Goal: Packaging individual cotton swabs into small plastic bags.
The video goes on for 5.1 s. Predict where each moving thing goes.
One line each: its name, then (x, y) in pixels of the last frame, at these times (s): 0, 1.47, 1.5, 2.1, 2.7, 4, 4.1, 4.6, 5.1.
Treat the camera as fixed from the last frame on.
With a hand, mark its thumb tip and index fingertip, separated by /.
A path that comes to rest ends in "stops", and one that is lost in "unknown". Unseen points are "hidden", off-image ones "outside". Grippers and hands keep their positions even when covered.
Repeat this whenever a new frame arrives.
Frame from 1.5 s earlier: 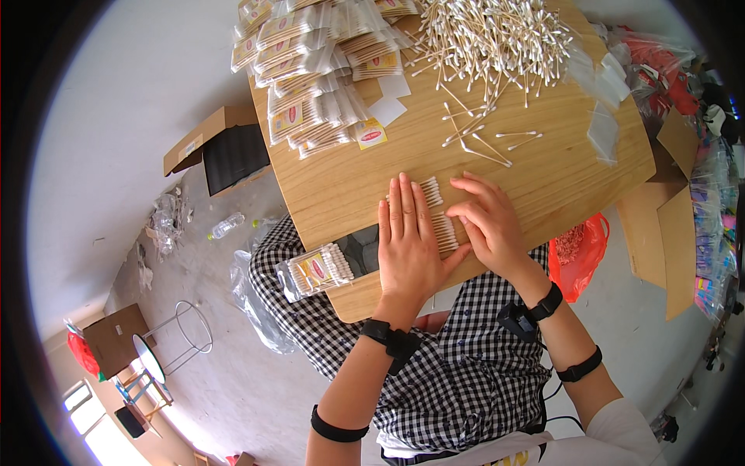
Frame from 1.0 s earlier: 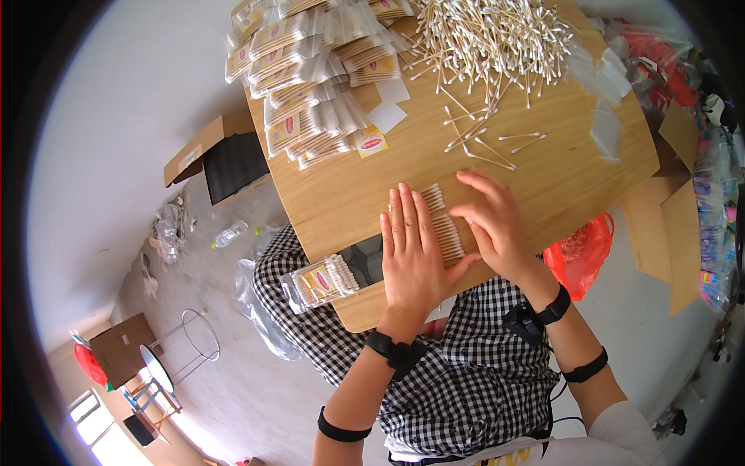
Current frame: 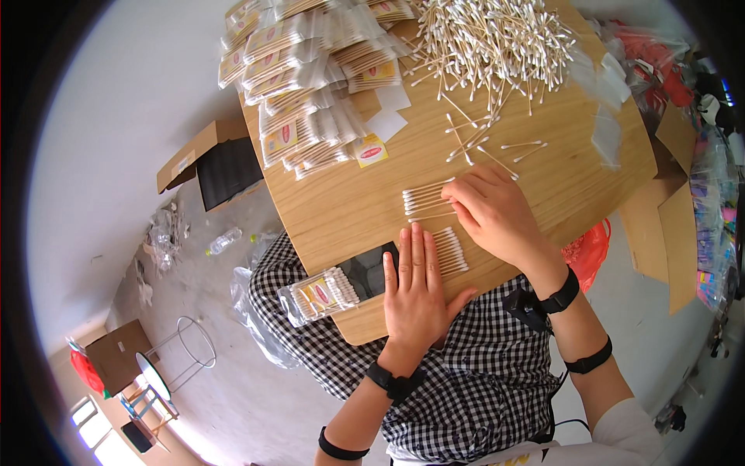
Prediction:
single cotton swab: hidden (511, 210) (508, 210) (444, 210) stops
single cotton swab: hidden hidden hidden hidden (460, 244) hidden hidden (493, 251) (483, 262)
right hand: (463, 204)/(456, 195) (506, 227)/(495, 223) (502, 227)/(493, 220) (467, 234)/(465, 227) (491, 241)/(491, 238) (468, 250)/(473, 247) (467, 249)/(473, 245) (521, 255)/(526, 250) (492, 252)/(505, 249)

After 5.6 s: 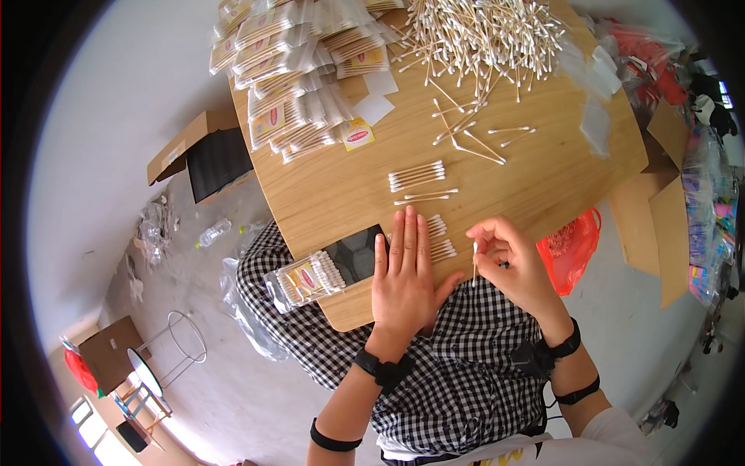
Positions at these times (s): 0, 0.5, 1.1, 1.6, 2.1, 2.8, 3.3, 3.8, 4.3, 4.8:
right hand: (478, 253)/(477, 236) (480, 256)/(478, 239) (444, 218)/(440, 208) (477, 241)/(469, 252) (472, 241)/(462, 248) (464, 231)/(454, 237) (468, 229)/(452, 229) (465, 229)/(448, 226) (466, 229)/(445, 212) (461, 220)/(442, 211)

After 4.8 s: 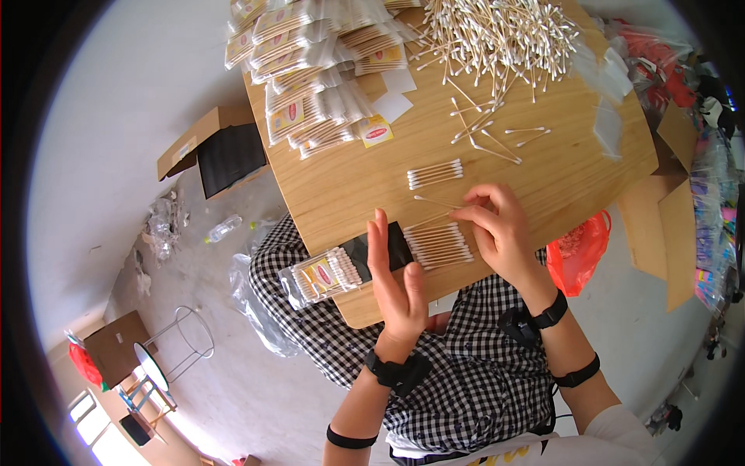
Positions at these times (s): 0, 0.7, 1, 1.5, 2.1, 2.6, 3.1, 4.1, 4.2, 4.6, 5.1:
clear swab bag with yellow label: (320, 277) (320, 277) (320, 277) (320, 277) (320, 277) (320, 277) (320, 277) (320, 277) (320, 277) (338, 266) (345, 265)
wide row of cotton swabs: (439, 246) (439, 246) (439, 246) (437, 244) (427, 258) (425, 257) (405, 252) (383, 245) (387, 251) (375, 253) (360, 260)
single cotton swab: (439, 203) (434, 206) (441, 189) (450, 177) hidden hidden hidden hidden hidden hidden hidden
left hand: (413, 264)/(370, 221) (431, 256)/(411, 216) (424, 259)/(418, 222) (414, 260)/(380, 211) (402, 297)/(424, 302) (441, 286)/(445, 294) (291, 293)/(314, 262) (363, 264)/(358, 214) (352, 265)/(352, 216) (298, 235)/(312, 247) (305, 234)/(327, 244)
right hand: (478, 219)/(460, 210) (459, 225)/(445, 217) (474, 210)/(457, 198) (477, 225)/(461, 191) (423, 219)/(429, 172) (427, 220)/(415, 178) (417, 211)/(392, 172) (386, 215)/(371, 175) (389, 214)/(375, 174) (382, 216)/(361, 177) (364, 223)/(344, 185)

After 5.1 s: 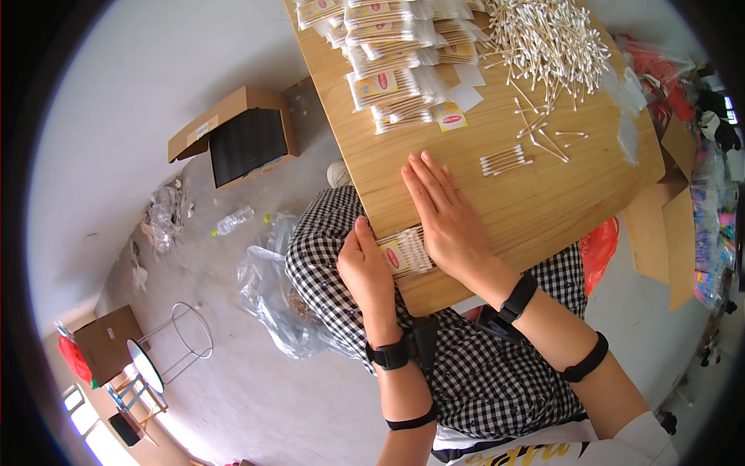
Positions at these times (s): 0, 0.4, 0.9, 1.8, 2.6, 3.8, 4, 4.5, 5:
clear swab bag with yellow label: (393, 255) (396, 256) (391, 258) (382, 256) (510, 274) (518, 250) (513, 245) (518, 254) (515, 258)
left hand: (358, 219)/(375, 232) (359, 220)/(374, 243) (390, 250)/(369, 228) (391, 257)/(375, 233) (504, 287)/(502, 267) (508, 247)/(510, 233) (508, 243)/(509, 231) (514, 253)/(517, 238) (516, 270)/(518, 247)
right hand: (425, 209)/(410, 168) (414, 216)/(395, 178) (437, 204)/(418, 166) (422, 228)/(398, 191) (546, 265)/(507, 251) (529, 244)/(506, 228) (529, 238)/(504, 224) (553, 233)/(503, 230) (553, 223)/(497, 234)

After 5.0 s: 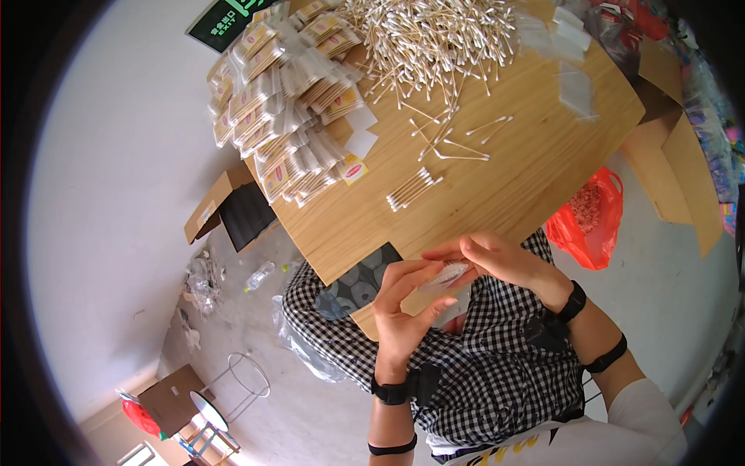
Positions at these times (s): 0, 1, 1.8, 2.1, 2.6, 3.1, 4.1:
left hand: (445, 289)/(439, 268) (435, 282)/(428, 263) (438, 277)/(434, 265) (425, 278)/(427, 263) (427, 282)/(423, 267) (430, 291)/(427, 285) (414, 289)/(426, 278)
right hand: (459, 240)/(427, 257) (450, 265)/(441, 261) (447, 269)/(446, 264) (446, 261)/(441, 258) (451, 261)/(443, 259) (460, 276)/(455, 273) (451, 272)/(438, 268)

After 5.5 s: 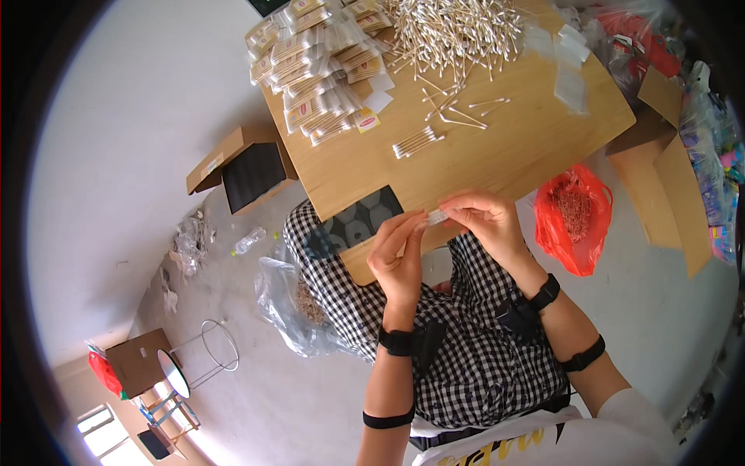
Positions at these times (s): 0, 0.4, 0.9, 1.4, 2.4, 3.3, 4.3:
clear swab bag with yellow label: (434, 218) (432, 218) (438, 212) (436, 221) (461, 250) (475, 304) (491, 282)
left hand: (420, 220)/(421, 214) (434, 227)/(430, 218) (431, 218)/(427, 211) (429, 222)/(424, 214) (466, 292)/(424, 236) (504, 336)/(453, 274) (451, 325)/(453, 313)
right hand: (450, 208)/(441, 205) (448, 214)/(443, 211) (447, 214)/(449, 211) (449, 216)/(451, 213) (485, 230)/(487, 231) (476, 254)/(467, 267) (524, 238)/(522, 254)

